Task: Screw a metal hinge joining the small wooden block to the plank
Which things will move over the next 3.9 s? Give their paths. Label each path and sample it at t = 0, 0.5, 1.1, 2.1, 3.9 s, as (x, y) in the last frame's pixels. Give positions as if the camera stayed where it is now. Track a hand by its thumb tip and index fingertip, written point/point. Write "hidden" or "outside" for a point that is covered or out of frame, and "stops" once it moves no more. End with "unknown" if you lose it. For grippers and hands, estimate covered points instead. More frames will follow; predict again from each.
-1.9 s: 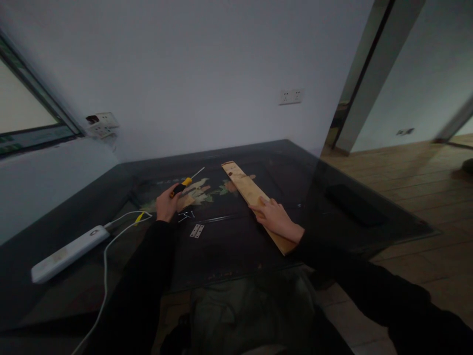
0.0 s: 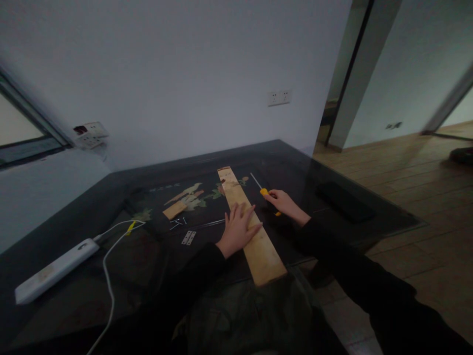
yellow and black screwdriver: (265, 192) (266, 196) (264, 200) (263, 199) (259, 201)
left hand: (260, 226)/(256, 208) (259, 211)/(255, 210) stops
right hand: (265, 195)/(265, 199) (266, 199)/(269, 199) (266, 205)/(266, 195) (263, 204)/(264, 198) (261, 195)/(262, 193)

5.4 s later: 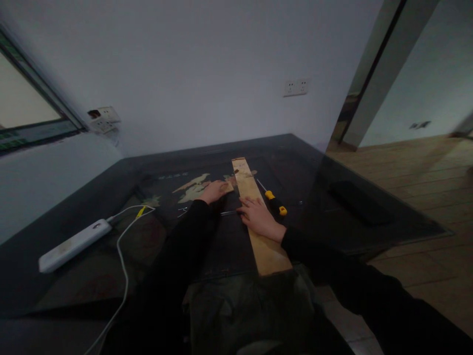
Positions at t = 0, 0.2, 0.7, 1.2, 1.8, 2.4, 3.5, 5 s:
metal hinge: (196, 226) (196, 226) (196, 226) (196, 226) (196, 226) (196, 226) (195, 225) (240, 196)
bunch of silver screws: (183, 211) (183, 211) (183, 211) (187, 210) (194, 211) (233, 224) stops
left hand: (226, 192)/(228, 186) (216, 187)/(220, 181) (189, 225)/(193, 218) (183, 215)/(187, 207) (191, 211)/(199, 209) (230, 222)/(238, 221) (194, 232)/(194, 220) (241, 196)/(243, 192)
right hand: (242, 216)/(237, 211) (244, 218)/(237, 213) (243, 221)/(239, 217) (242, 222)/(239, 217) (242, 221)/(239, 218) (245, 214)/(241, 206) (244, 214)/(240, 206) (239, 200)/(244, 202)

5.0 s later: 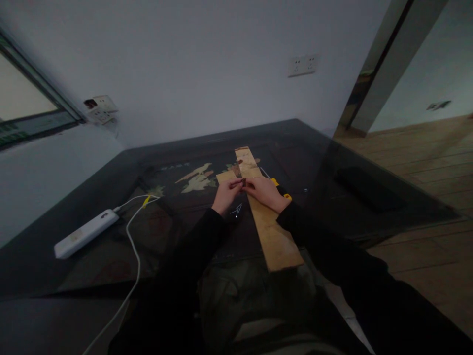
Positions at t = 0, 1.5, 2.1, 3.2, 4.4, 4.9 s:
right hand: (242, 188)/(247, 190) (242, 176)/(248, 182) stops

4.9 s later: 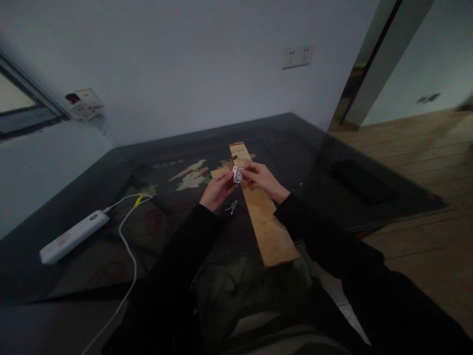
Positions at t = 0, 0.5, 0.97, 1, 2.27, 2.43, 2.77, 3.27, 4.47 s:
metal hinge: (237, 175) (239, 179) (237, 181) (237, 181) (238, 187) hidden hidden hidden (241, 183)
left hand: (235, 174)/(236, 173) (238, 175)/(240, 175) (240, 181)/(236, 180) (239, 181)/(235, 180) (242, 185)/(239, 185) (240, 184)/(238, 185) (240, 184)/(238, 188) (239, 181)/(240, 181) (242, 183)/(240, 181)
right hand: (238, 170)/(242, 174) (238, 173)/(243, 177) (242, 173)/(242, 176) (243, 173)/(242, 175) (236, 184)/(233, 185) (228, 205)/(226, 207) (222, 207)/(219, 214) (225, 191)/(217, 192) (242, 177)/(238, 177)

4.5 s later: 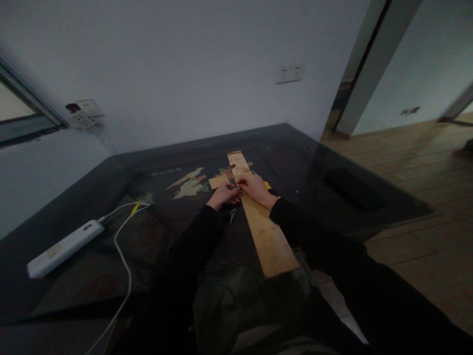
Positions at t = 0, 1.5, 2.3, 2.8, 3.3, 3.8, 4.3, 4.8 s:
left hand: (240, 191)/(238, 189) (239, 191)/(236, 185) (233, 184)/(234, 181) (236, 178)/(236, 178) (239, 183)/(241, 182) (243, 187)/(243, 179) (244, 191)/(243, 179) (245, 191)/(241, 179)
right hand: (240, 185)/(236, 185) (236, 208)/(238, 187) (240, 203)/(242, 197) (242, 201)/(241, 188) (244, 198)/(244, 189) (244, 199)/(245, 188) (248, 188)/(252, 177) (269, 196)/(264, 183)

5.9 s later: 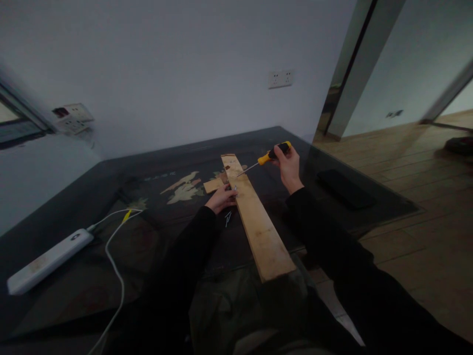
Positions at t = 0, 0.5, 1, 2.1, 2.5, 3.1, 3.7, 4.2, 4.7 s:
yellow and black screwdriver: (264, 159) (262, 162) (261, 163) (239, 159) stops
right hand: (275, 147)/(279, 148) (274, 148)/(277, 147) (272, 150)/(274, 148) (237, 147)/(236, 137) (226, 141)/(235, 141) unknown

